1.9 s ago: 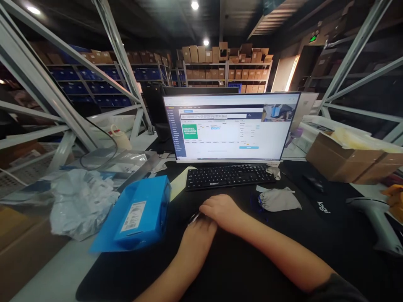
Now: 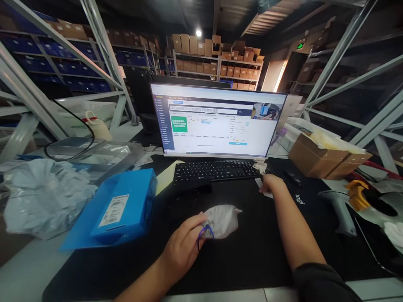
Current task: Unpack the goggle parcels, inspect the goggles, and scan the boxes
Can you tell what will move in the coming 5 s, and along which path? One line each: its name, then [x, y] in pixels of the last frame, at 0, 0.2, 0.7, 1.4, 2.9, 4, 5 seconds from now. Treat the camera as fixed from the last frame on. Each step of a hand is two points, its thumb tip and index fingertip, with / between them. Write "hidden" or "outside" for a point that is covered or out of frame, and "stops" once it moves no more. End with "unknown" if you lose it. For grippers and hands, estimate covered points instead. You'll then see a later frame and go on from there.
grey drawstring pouch with blue cord: [220, 221] [217, 218] [212, 212] [208, 206] [208, 217] [202, 233] [203, 222]
left hand: [201, 233]/[206, 226] [203, 233]/[205, 227] [192, 215]/[194, 211] [180, 208]/[185, 202] [185, 221]/[193, 221] [205, 227]/[203, 218] [194, 221]/[199, 211]
right hand: [260, 186]/[264, 185] [259, 190]/[262, 189] [259, 184]/[262, 183] [260, 189]/[263, 189] [216, 207]/[208, 198] [222, 208]/[221, 223] [221, 208]/[209, 211]

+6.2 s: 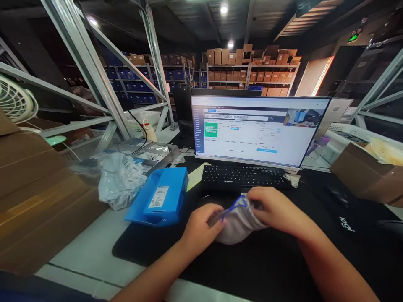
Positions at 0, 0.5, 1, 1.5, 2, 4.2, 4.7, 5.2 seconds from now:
grey drawstring pouch with blue cord: [237, 222] [229, 198] [229, 201] [241, 233] [237, 233] stops
clear goggles with tag: hidden hidden [283, 189] [286, 156] [249, 183] [236, 192] [257, 185] [253, 189]
left hand: [226, 219]/[224, 212] [212, 199]/[209, 191] [205, 196]/[204, 193] [209, 222]/[223, 209] [238, 186]/[241, 164] [235, 192]/[248, 182] [240, 204]/[243, 171] [237, 193]/[243, 177]
right hand: [253, 208]/[251, 211] [254, 195]/[251, 197] [291, 182]/[289, 187] [311, 167]/[305, 173] [263, 179]/[260, 186] unknown

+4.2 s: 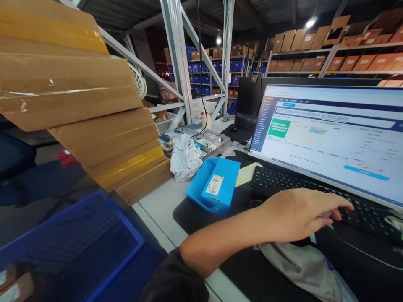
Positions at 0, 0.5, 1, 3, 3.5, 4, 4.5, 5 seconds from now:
clear goggles with tag: [327, 218] [372, 224] [359, 226] [308, 181] [333, 194] [338, 205] [346, 207] [343, 207]
light grey cleaning cloth: hidden hidden hidden hidden [346, 215] [369, 222] [369, 224] [366, 226]
left hand: [329, 220]/[356, 213] [331, 237]/[346, 193] [323, 219]/[337, 201] [302, 179]/[302, 175] [320, 208]/[318, 195] [323, 215]/[338, 200] [324, 217]/[343, 199] [326, 218]/[341, 198]

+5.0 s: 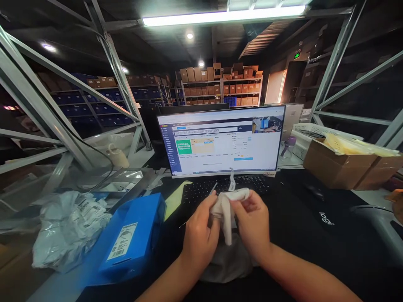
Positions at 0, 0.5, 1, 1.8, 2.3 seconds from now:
light grey cleaning cloth: [228, 209] [231, 206] [230, 206] [220, 216] [261, 172]
left hand: [215, 215]/[216, 195] [216, 216]/[219, 195] [214, 214]/[219, 194] [211, 215]/[212, 191] [205, 206]/[212, 190]
right hand: [229, 199]/[231, 199] [231, 193]/[234, 192] [230, 194]/[232, 192] [220, 215]/[218, 221] [266, 168]/[270, 163]

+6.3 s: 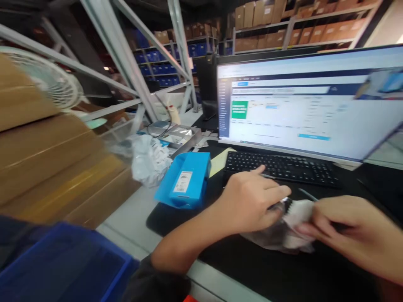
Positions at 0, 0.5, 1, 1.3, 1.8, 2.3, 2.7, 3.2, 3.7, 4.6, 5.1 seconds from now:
clear goggles with tag: [283, 204] [286, 192] [280, 189] [274, 196] [280, 193] [279, 193] [274, 203] [274, 205] [269, 201] [277, 186] [283, 179]
light grey cleaning cloth: [298, 220] [283, 210] [282, 208] [300, 208] [285, 212] [281, 210] [315, 235] [312, 238] [297, 225] [295, 231] [296, 194]
left hand: [279, 204]/[288, 198] [278, 197]/[289, 195] [271, 195]/[283, 192] [264, 191]/[280, 185] [272, 201]/[278, 204] [268, 197]/[275, 202] [268, 195]/[282, 194] [265, 196]/[283, 195] [265, 193]/[283, 191] [279, 205]/[301, 202] [283, 203]/[291, 180]
right hand: [290, 227]/[324, 244] [289, 211]/[322, 224] [284, 214]/[321, 224] [306, 202]/[336, 208] [283, 205]/[310, 221] [279, 205]/[310, 220] [316, 240]/[354, 234] [312, 245]/[356, 243] [301, 219]/[338, 222] [284, 215]/[316, 229] [294, 199]/[330, 220]

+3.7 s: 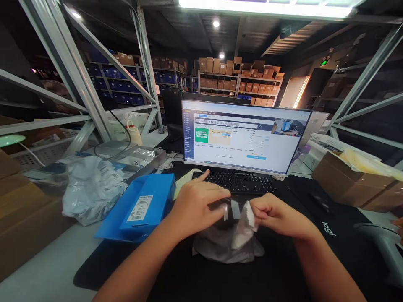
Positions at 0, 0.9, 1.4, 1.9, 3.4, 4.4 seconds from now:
clear goggles with tag: [225, 210] [231, 197] [234, 190] [242, 189] [237, 188] [241, 187]
light grey cleaning cloth: [245, 226] [244, 233] [242, 201] [252, 212] [254, 195] [260, 196]
left hand: [222, 204]/[234, 200] [233, 213]/[246, 207] [236, 211]/[239, 190] [227, 212]/[242, 199] [241, 210]/[242, 212] [240, 211]/[246, 210]
right hand: [247, 221]/[268, 217] [237, 221]/[257, 227] [241, 204]/[262, 216] [249, 197]/[270, 212] [260, 186]/[266, 201] [263, 190]/[273, 199]

